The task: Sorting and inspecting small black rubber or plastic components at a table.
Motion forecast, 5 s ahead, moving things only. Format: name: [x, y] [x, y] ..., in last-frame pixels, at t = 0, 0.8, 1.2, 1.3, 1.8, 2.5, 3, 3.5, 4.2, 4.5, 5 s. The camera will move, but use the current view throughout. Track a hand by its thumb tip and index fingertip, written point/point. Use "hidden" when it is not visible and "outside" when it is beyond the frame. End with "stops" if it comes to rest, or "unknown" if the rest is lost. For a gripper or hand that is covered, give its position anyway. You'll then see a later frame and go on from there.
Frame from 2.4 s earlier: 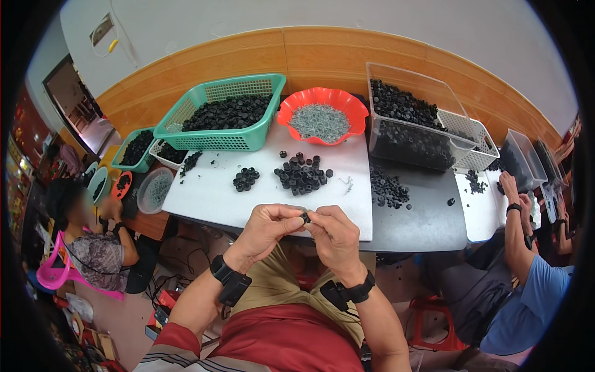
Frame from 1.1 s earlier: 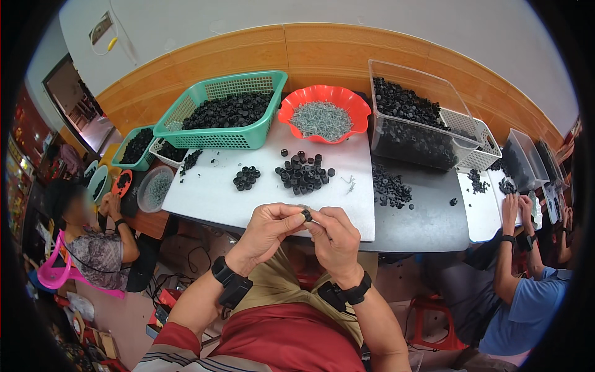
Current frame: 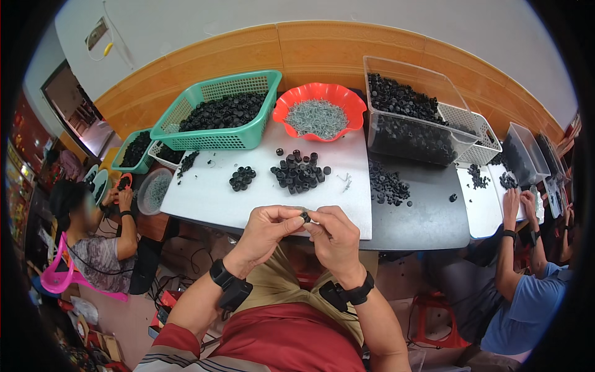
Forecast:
small black plastic component: [305, 217] [306, 218] [306, 218] [306, 218] [307, 220] [310, 221] [316, 224] [316, 228] [313, 225] [254, 143] hidden
left hand: [297, 219]/[304, 214] [298, 221]/[304, 216] [298, 222]/[304, 214] [299, 222]/[304, 214] [299, 223]/[304, 216] [303, 225]/[308, 220] [310, 226]/[312, 218] [312, 231]/[311, 217] [309, 228]/[307, 214] [252, 150]/[249, 145] [230, 140]/[229, 132]
right hand: [309, 221]/[309, 213] [309, 224]/[313, 218] [309, 224]/[311, 216] [309, 224]/[311, 216] [311, 224]/[312, 216] [312, 225]/[318, 224] [311, 228]/[319, 220] [311, 233]/[315, 224] [309, 238]/[312, 219] [312, 237]/[316, 219] [318, 235]/[319, 223]

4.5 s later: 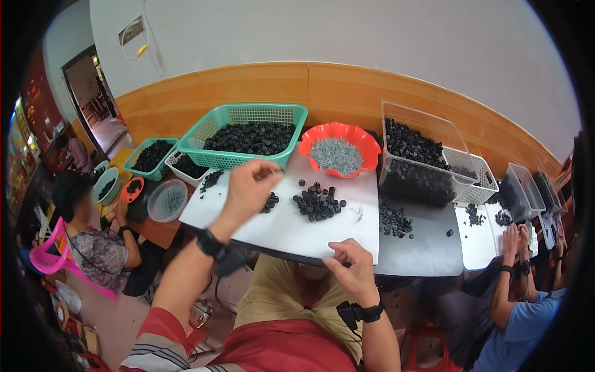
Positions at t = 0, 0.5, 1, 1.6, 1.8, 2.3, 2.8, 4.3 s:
left hand: [279, 177]/[276, 172] [258, 165]/[258, 157] [307, 229]/[307, 222] [309, 231]/[309, 222] [310, 232]/[310, 223] [307, 227]/[306, 219] [311, 227]/[310, 215] [308, 227]/[306, 221]
right hand: [325, 260]/[329, 244] [330, 258]/[332, 247] [336, 251]/[338, 243] [360, 211]/[357, 199] [361, 211]/[358, 200] [353, 221]/[351, 215] [342, 232]/[345, 227] [345, 231]/[348, 230]

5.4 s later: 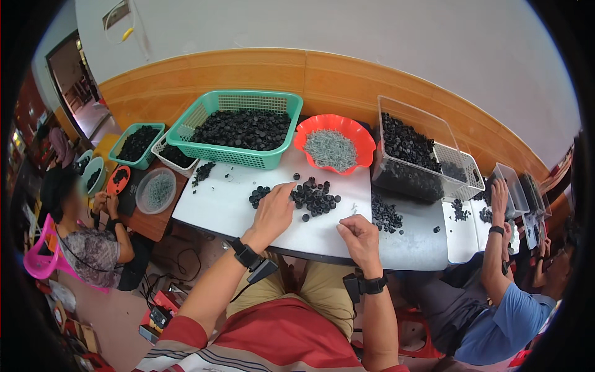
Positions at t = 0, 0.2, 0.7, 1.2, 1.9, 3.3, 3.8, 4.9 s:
small black plastic cap: hidden hidden hidden hidden [306, 229] [308, 230] [312, 229] [320, 228]
left hand: [291, 200]/[293, 184] [290, 199]/[294, 187] [293, 208]/[293, 202] [297, 222]/[299, 215] [303, 235]/[303, 219] [309, 236]/[308, 224] [308, 232]/[308, 223] [309, 227]/[311, 220]
right hand: [339, 227]/[341, 225] [338, 227]/[340, 226] [339, 228]/[341, 225] [346, 224]/[343, 217] [310, 235]/[310, 228] [311, 239]/[308, 223] [309, 238]/[312, 222] [318, 233]/[323, 224]

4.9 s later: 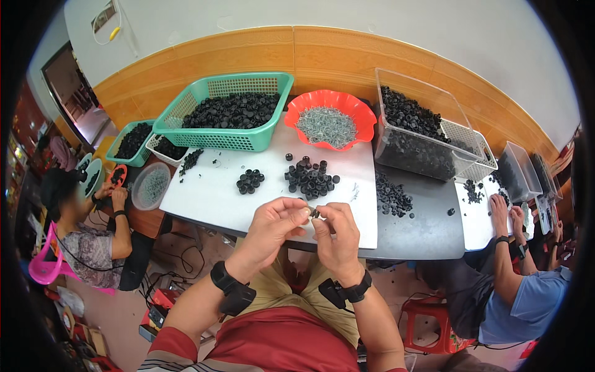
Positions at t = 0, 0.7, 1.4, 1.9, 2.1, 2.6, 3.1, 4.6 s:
small black plastic cap: [315, 214] [322, 211] [324, 209] [327, 209] [327, 209] [329, 209] [324, 212] [316, 217]
small black plastic cap: [299, 201] [299, 201] [304, 209] [307, 214] [309, 217] [309, 220] [309, 213] [307, 215]
left hand: [302, 212]/[305, 205] [299, 210]/[298, 198] [299, 218]/[304, 211] [303, 222]/[308, 215] [306, 222]/[311, 215] [304, 225]/[307, 216] [301, 216]/[305, 209] [298, 219]/[306, 208]
right hand: [313, 219]/[318, 208] [320, 216]/[324, 208] [322, 215]/[326, 207] [325, 215]/[328, 206] [326, 215]/[328, 206] [327, 215]/[329, 206] [323, 218]/[326, 209] [315, 224]/[319, 213]

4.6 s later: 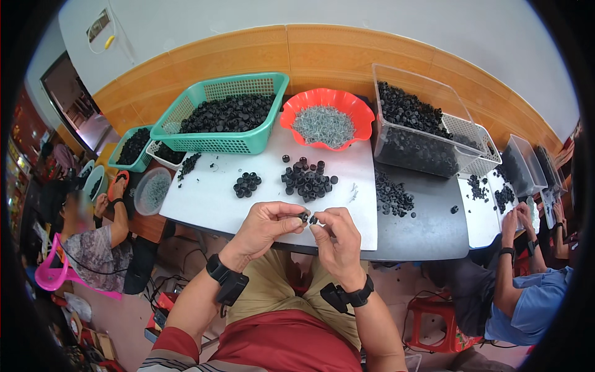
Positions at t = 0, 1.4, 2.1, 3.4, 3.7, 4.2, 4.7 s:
small black plastic cap: [313, 219] [310, 222] [309, 222] [308, 225] [309, 226] [312, 226] [313, 232]
small black plastic cap: [304, 218] [305, 219] [306, 219] [305, 223] [306, 224] [310, 225] [310, 231]
left hand: [296, 221]/[304, 210] [299, 221]/[305, 211] [299, 221]/[306, 212] [301, 221]/[309, 217] [302, 224]/[310, 218] [306, 226]/[311, 220] [303, 227]/[303, 216]
right hand: [313, 226]/[317, 215] [311, 228]/[313, 214] [312, 227]/[312, 215] [312, 230]/[311, 219] [312, 230]/[312, 220] [312, 231]/[314, 223] [303, 239]/[305, 219]

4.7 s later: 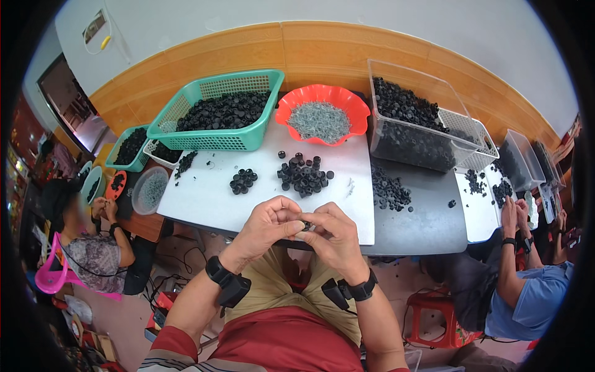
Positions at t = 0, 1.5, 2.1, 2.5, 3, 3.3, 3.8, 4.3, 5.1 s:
small black plastic cap: [310, 227] [311, 225] [309, 222] [310, 221] [314, 219] [313, 215] hidden hidden hidden
small black plastic cap: [307, 226] [309, 225] [306, 222] [307, 221] [312, 219] [310, 214] hidden hidden hidden
left hand: [300, 222]/[299, 212] [303, 220]/[307, 214] [301, 217]/[305, 210] [303, 217]/[306, 208] [306, 218]/[310, 205] [307, 215]/[309, 204] [295, 206]/[296, 200] [233, 127]/[231, 123] [231, 159]/[231, 153]

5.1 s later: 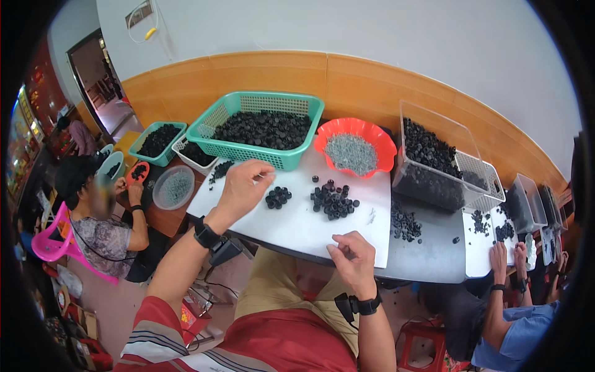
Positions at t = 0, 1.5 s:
left hand: [271, 177]/[271, 171] [302, 213]/[305, 204]

